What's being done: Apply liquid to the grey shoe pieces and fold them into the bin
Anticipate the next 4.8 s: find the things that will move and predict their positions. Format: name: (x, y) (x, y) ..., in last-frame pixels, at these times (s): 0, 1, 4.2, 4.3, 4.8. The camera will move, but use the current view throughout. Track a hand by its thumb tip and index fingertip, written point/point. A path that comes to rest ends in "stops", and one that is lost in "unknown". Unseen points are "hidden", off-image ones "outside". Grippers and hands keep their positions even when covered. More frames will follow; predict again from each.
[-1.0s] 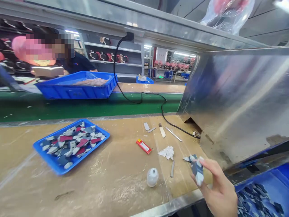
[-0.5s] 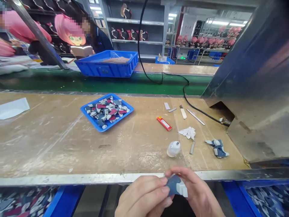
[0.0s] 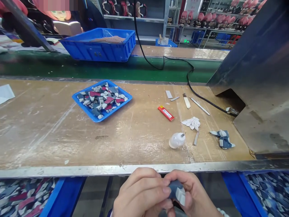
grey and white shoe piece: (177, 192) (159, 156) (156, 152) stops
translucent squeeze bottle with needle tip: (177, 140) (176, 142) hidden (191, 149) (186, 144)
left hand: (166, 193)/(169, 192) (152, 160)/(157, 160) (153, 157)/(155, 153) (153, 158)/(155, 155) (149, 161)/(152, 160)
right hand: (188, 209)/(164, 190) (174, 151)/(171, 135) unknown

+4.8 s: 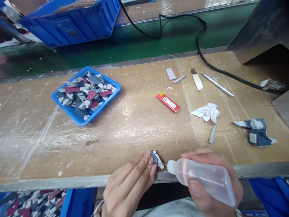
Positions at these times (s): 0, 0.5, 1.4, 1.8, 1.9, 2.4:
grey and white shoe piece: (156, 159) (152, 156) (148, 158) (154, 162) (152, 161) (163, 199)
translucent squeeze bottle with needle tip: (203, 178) (193, 177) (197, 194) (203, 148) (190, 140) (182, 145)
left hand: (149, 170)/(152, 170) (146, 163)/(150, 166) (143, 160)/(149, 164) (151, 173)/(152, 164) (146, 170)/(149, 162) (154, 214)/(154, 186)
right hand: (187, 172)/(192, 161) (175, 178)/(186, 160) (179, 179)/(196, 167) (201, 146)/(207, 135) (185, 145)/(199, 126) outside/(180, 183)

